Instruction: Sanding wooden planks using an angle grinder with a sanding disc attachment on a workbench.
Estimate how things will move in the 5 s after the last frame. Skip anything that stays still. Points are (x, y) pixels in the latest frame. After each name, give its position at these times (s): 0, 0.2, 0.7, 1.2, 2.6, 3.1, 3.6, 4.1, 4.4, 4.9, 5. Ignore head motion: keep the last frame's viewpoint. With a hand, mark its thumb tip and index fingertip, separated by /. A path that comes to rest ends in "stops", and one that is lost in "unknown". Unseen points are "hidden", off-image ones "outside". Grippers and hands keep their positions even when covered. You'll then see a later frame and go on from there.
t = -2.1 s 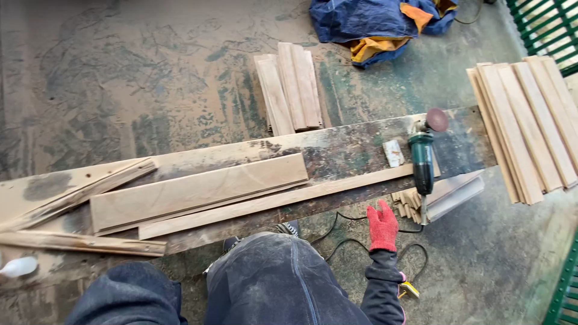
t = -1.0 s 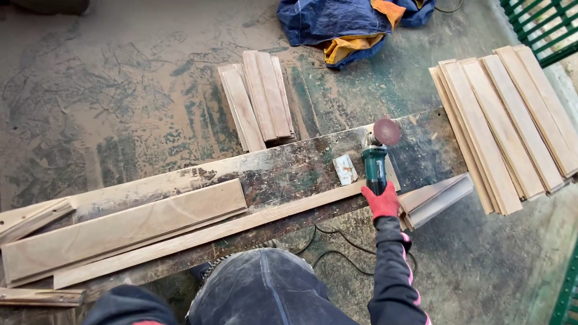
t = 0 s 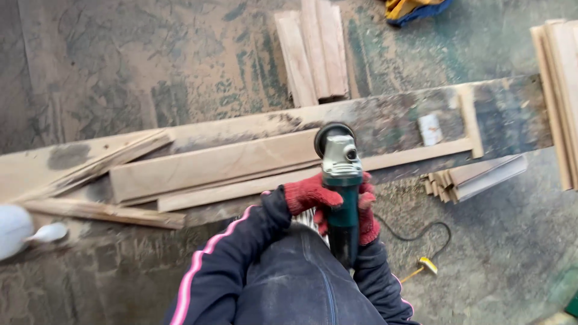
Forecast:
teal angle grinder with sanding disc: (341, 185) (287, 192) (283, 210) (262, 202) (214, 179) (184, 183) (164, 192) (195, 182) (226, 174) (225, 175) (216, 177)
left hand: (345, 203)/(358, 190) (310, 204)/(310, 183) (286, 204)/(297, 197) (286, 204)/(283, 190) (246, 179)/(240, 175) (218, 180)/(215, 178) (197, 183)/(197, 183) (229, 177)/(225, 176) (253, 174)/(247, 171) (251, 175)/(246, 172) (243, 176)/(239, 174)
right hand: (377, 196)/(327, 183) (275, 234)/(294, 202) (263, 245)/(290, 219) (265, 251)/(287, 232) (223, 225)/(238, 207) (199, 232)/(214, 214) (187, 235)/(203, 212) (210, 228)/(228, 209) (236, 221)/(251, 205) (234, 221)/(249, 205) (227, 222)/(242, 206)

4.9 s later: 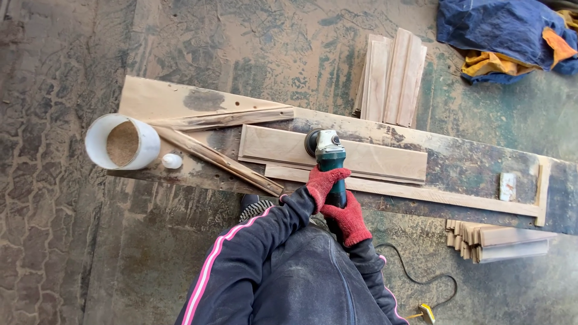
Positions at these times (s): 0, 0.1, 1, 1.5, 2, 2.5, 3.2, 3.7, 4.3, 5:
teal angle grinder with sanding disc: (331, 163) (324, 162) (277, 159) (279, 157) (308, 159) (284, 164) (283, 164) (266, 165) (268, 166) (329, 163)
left hand: (347, 172)/(333, 167) (340, 170)/(327, 166) (298, 164)/(288, 162) (298, 161)/(289, 160) (328, 168)/(315, 164) (303, 169)/(293, 169) (300, 170)/(291, 169) (290, 167)/(281, 169) (283, 176)/(287, 178) (348, 172)/(334, 166)
right hand: (318, 208)/(332, 198) (312, 207)/(326, 197) (271, 206)/(287, 192) (272, 207)/(287, 195) (295, 207)/(311, 200) (276, 214)/(293, 199) (273, 213)/(290, 198) (263, 216)/(281, 200) (266, 214)/(283, 197) (310, 204)/(327, 201)

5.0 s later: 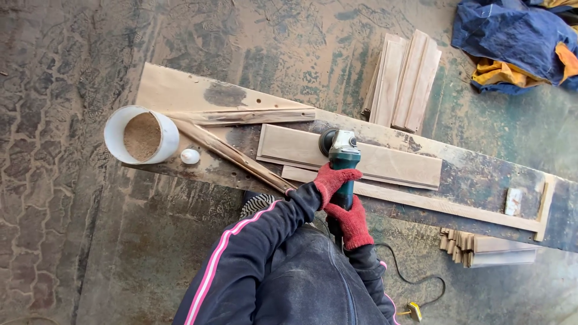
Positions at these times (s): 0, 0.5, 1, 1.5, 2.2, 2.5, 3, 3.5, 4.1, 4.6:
teal angle grinder with sanding disc: (344, 164) (292, 154) (301, 153) (355, 165) (314, 164) (336, 166) (346, 174) (314, 166) (300, 158) (293, 160)
left hand: (364, 175)/(346, 168) (312, 160)/(300, 159) (323, 160)/(309, 157) (374, 177)/(358, 169) (334, 172)/(318, 170) (356, 176)/(341, 171) (368, 186)/(350, 177) (336, 174)/(318, 170) (320, 167)/(308, 162) (317, 165)/(304, 163)
right hand: (322, 205)/(338, 203) (281, 207)/(299, 192) (289, 204)/(306, 192) (332, 205)/(348, 202) (305, 214)/(321, 197) (319, 212)/(336, 202) (326, 218)/(342, 210) (303, 215)/(319, 201) (291, 208)/(308, 192) (286, 213)/(301, 194)

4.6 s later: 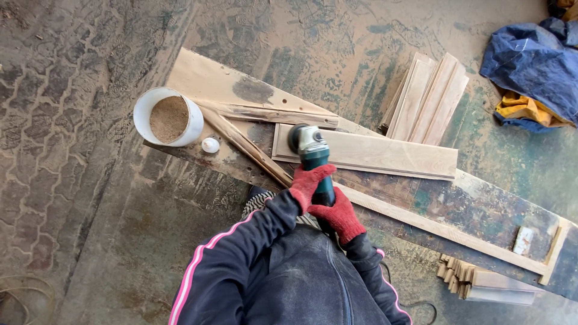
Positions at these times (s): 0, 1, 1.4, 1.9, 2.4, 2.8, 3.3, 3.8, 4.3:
teal angle grinder with sanding disc: (315, 160) (327, 166) (337, 163) (295, 160) (343, 156) (340, 158) (319, 162) (434, 233) (447, 305)
wide grooved wooden plank: (366, 153) (366, 153) (366, 153) (366, 153) (366, 153) (366, 153) (366, 153) (366, 153) (380, 151)
left hand: (339, 168)/(324, 164) (349, 176)/(333, 171) (354, 174)/(339, 167) (317, 166)/(304, 166) (360, 166)/(345, 159) (358, 168)/(343, 161) (336, 170)/(317, 167) (424, 244)/(429, 224) (397, 154)/(399, 134)
right hand: (302, 211)/(318, 195) (309, 215)/(327, 203) (315, 209)/(332, 202) (289, 213)/(305, 193) (322, 201)/(338, 195) (319, 204)/(336, 197) (307, 207)/(323, 197) (392, 246)/(402, 235) (411, 303)/(421, 290)

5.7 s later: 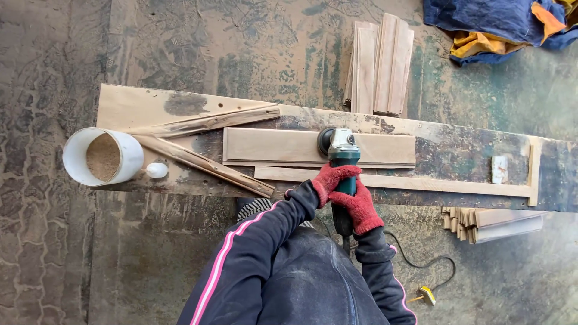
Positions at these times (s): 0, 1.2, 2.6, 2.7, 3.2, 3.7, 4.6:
teal angle grinder with sanding disc: (343, 165) (323, 159) (312, 158) (302, 158) (283, 160) (339, 165) (318, 171)
left hand: (361, 170)/(352, 164) (341, 163)/(333, 159) (329, 163)/(321, 159) (319, 163)/(312, 159) (302, 161)/(297, 158) (357, 172)/(349, 167) (337, 177)/(328, 174)
right hand: (324, 196)/(338, 186) (305, 191)/(321, 177) (304, 204)/(319, 196) (294, 207)/(309, 196) (277, 213)/(294, 200) (326, 210)/(338, 202) (308, 219)/(324, 208)

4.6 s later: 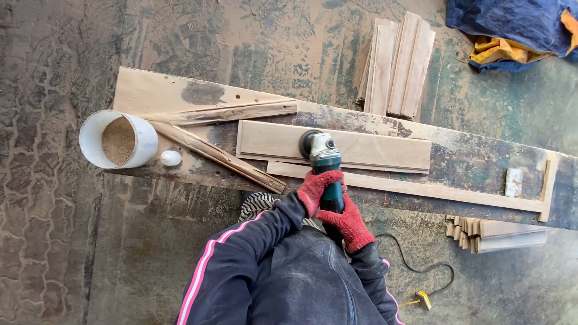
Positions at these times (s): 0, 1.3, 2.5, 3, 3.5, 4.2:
teal angle grinder with sanding disc: (327, 167) (342, 172) (338, 167) (305, 155) (345, 158) (278, 157)
left hand: (346, 175)/(337, 171) (360, 181)/(350, 176) (357, 174)/(346, 170) (324, 157)/(315, 157) (358, 165)/(351, 162) (295, 158)/(291, 158)
right hand: (313, 214)/(329, 205) (322, 218)/(338, 209) (319, 213)/(335, 204) (297, 206)/(311, 192) (324, 203)/(339, 197) (273, 208)/(289, 192)

